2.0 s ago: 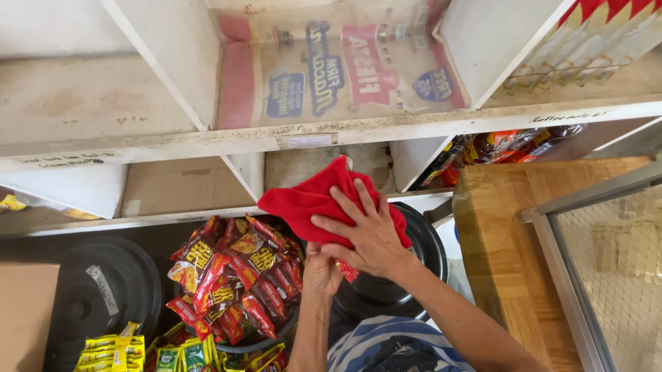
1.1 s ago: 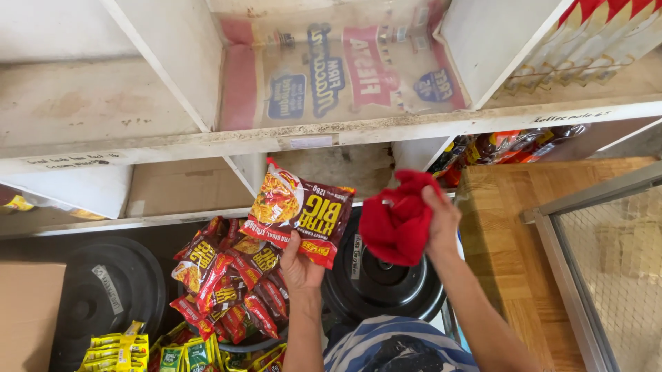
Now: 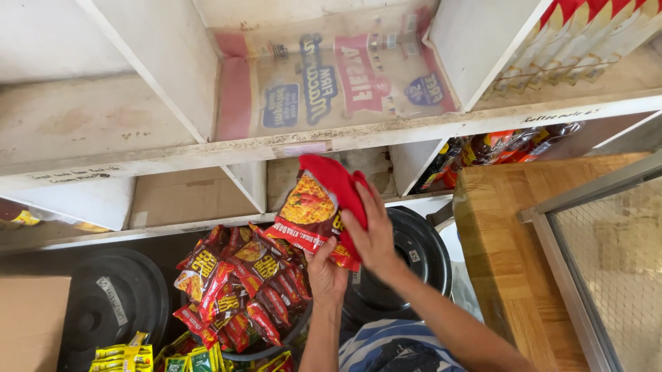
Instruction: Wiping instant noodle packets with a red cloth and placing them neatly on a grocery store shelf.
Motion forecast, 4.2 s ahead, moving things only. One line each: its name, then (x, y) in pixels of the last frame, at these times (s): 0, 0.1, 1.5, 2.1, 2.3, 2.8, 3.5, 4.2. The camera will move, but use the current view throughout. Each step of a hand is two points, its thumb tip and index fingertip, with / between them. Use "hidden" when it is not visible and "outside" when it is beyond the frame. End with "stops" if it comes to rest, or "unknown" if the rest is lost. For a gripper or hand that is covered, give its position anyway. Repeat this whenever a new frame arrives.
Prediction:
red cloth: (341, 194) (345, 194) (382, 206) (391, 205) (389, 217) (364, 233) (373, 193) (385, 198)
red and brown Xtra Big noodle packet: (313, 217) (308, 212) (338, 236) (315, 234) (310, 230) (295, 222) (302, 214) (300, 211)
left hand: (338, 242)/(317, 225) (335, 241)/(316, 225) (349, 266)/(337, 234) (324, 268)/(310, 236) (324, 260)/(301, 233) (309, 246)/(288, 230) (319, 239)/(293, 223) (331, 237)/(297, 220)
right hand: (338, 209)/(352, 176) (336, 229)/(359, 190) (376, 215)/(366, 189) (412, 179)/(391, 178) (403, 185)/(376, 197) (377, 216)/(365, 210) (359, 185)/(371, 169) (382, 187)/(396, 172)

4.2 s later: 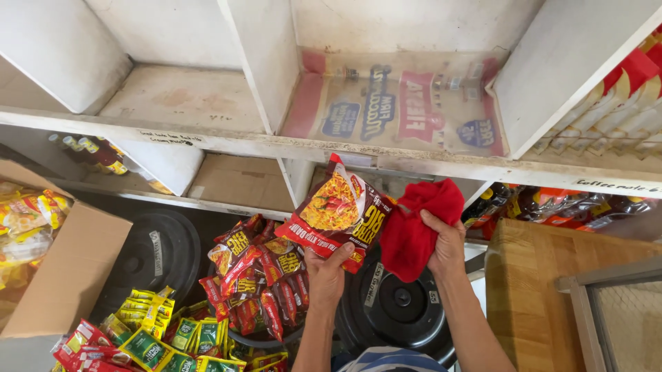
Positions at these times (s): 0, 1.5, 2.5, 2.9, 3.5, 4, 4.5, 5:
red cloth: (419, 225) (414, 183) (435, 235) (398, 222) (418, 210) (417, 217) (409, 229) (416, 245)
red and brown Xtra Big noodle packet: (337, 214) (355, 235) (369, 234) (380, 265) (388, 254) (381, 260) (380, 255) (371, 259)
left hand: (359, 245)/(332, 222) (346, 260)/(337, 237) (358, 251)/(351, 237) (377, 257)/(370, 238) (390, 253)/(387, 237) (382, 257)/(383, 240) (379, 258)/(381, 235) (365, 261)/(362, 248)
right hand: (418, 214)/(436, 204) (419, 190)/(419, 171) (431, 232)/(443, 215) (372, 242)/(378, 220) (404, 220)/(407, 208) (399, 216)/(402, 211) (404, 221)/(415, 205) (415, 232)/(421, 230)

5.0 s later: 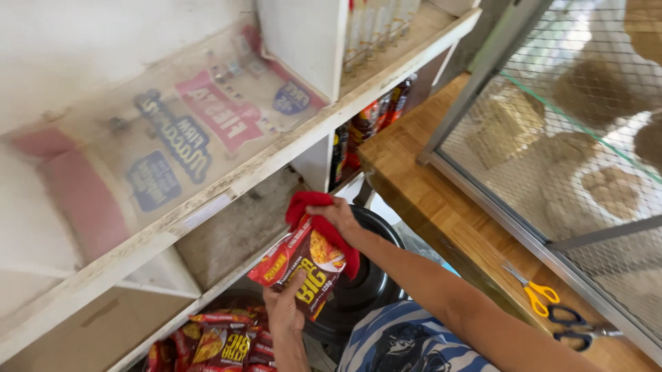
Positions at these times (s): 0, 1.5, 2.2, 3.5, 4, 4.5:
red cloth: (321, 219) (296, 130) (262, 122) (246, 134) (251, 130) (280, 134)
red and brown Xtra Big noodle packet: (302, 267) hidden hidden hidden outside outside
right hand: (311, 211)/(313, 204) (286, 111)/(274, 92) (268, 119)/(258, 98) (254, 141)/(244, 117) (261, 130)/(249, 109) (280, 127)/(269, 107)

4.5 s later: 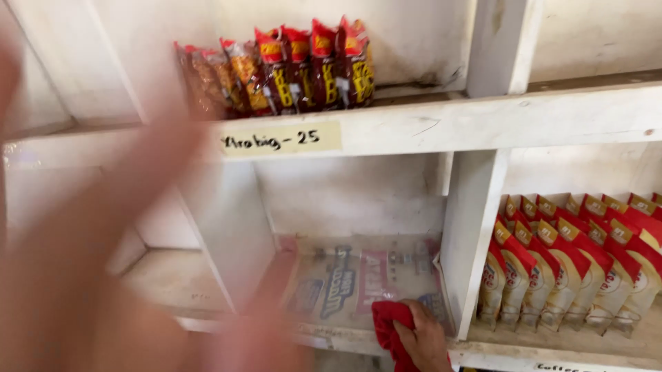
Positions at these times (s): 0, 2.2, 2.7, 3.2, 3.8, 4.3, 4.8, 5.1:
red cloth: (393, 331) hidden hidden (390, 368) outside outside outside outside
left hand: (286, 143)/(262, 117) outside outside outside outside outside outside outside

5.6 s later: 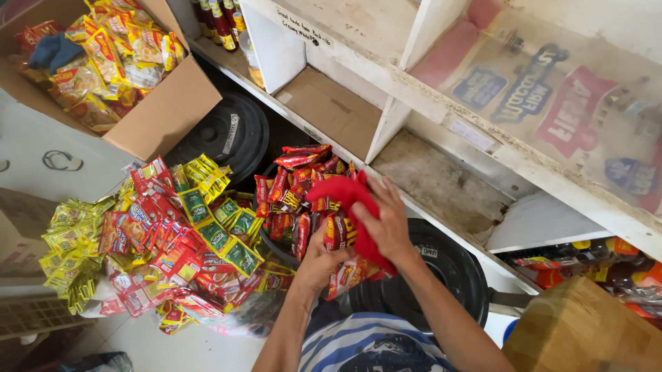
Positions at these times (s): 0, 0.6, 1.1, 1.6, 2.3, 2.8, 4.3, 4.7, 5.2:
red cloth: (354, 212) (377, 216) (335, 228) (386, 240) (380, 243) (342, 265) (338, 220) (334, 246) (366, 212)
red and brown Xtra Big noodle packet: (346, 256) (344, 235) (343, 197) (332, 206) (337, 207) (327, 222) (329, 258) (326, 214) (327, 227)
left hand: (359, 259)/(351, 222) (332, 219)/(330, 210) (288, 215)/(317, 208) (277, 209)/(305, 196) (287, 207)/(313, 195) (298, 209)/(317, 199) (280, 223)/(300, 204) (276, 234)/(296, 211) (278, 238)/(299, 212)
right hand: (354, 203)/(354, 194) (361, 210)/(398, 168) (326, 270)/(332, 237) (390, 202)/(390, 193) (380, 218)/(389, 210) (348, 282)/(341, 254) (319, 236)/(316, 209) (319, 294)/(308, 262) (359, 202)/(357, 210)

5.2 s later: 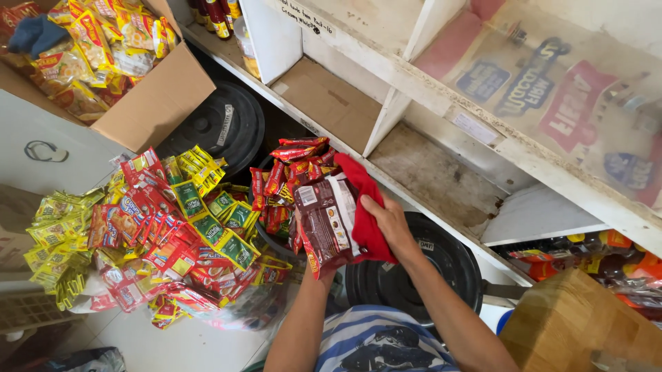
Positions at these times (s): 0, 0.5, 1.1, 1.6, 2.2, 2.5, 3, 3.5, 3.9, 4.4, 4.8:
red cloth: (367, 207) (359, 239) (399, 189) (338, 208) (397, 233) (407, 236) (440, 191) (364, 212) (371, 194) (370, 191) (427, 194)
red and brown Xtra Big noodle packet: (327, 222) (326, 201) (328, 210) (345, 206) (366, 202) (375, 206) (351, 210) (347, 191) (357, 226) (349, 213) (375, 216)
left hand: (276, 234)/(298, 207) (271, 242)/(294, 211) (308, 225)/(331, 189) (312, 226)/(336, 186) (353, 201)/(311, 176) (352, 206)/(344, 193) (338, 216)/(330, 200) (353, 230)/(339, 202) (371, 238)/(355, 201) (370, 237)/(357, 198) (378, 237)/(361, 197)
right hand: (360, 197)/(358, 205) (367, 212)/(358, 207) (418, 172)/(407, 182) (323, 236)/(329, 191) (392, 195)/(384, 169) (394, 191)/(394, 175) (440, 186)/(457, 170) (327, 235)/(331, 205) (375, 191)/(377, 181) (365, 196)/(369, 182) (429, 176)/(435, 172)

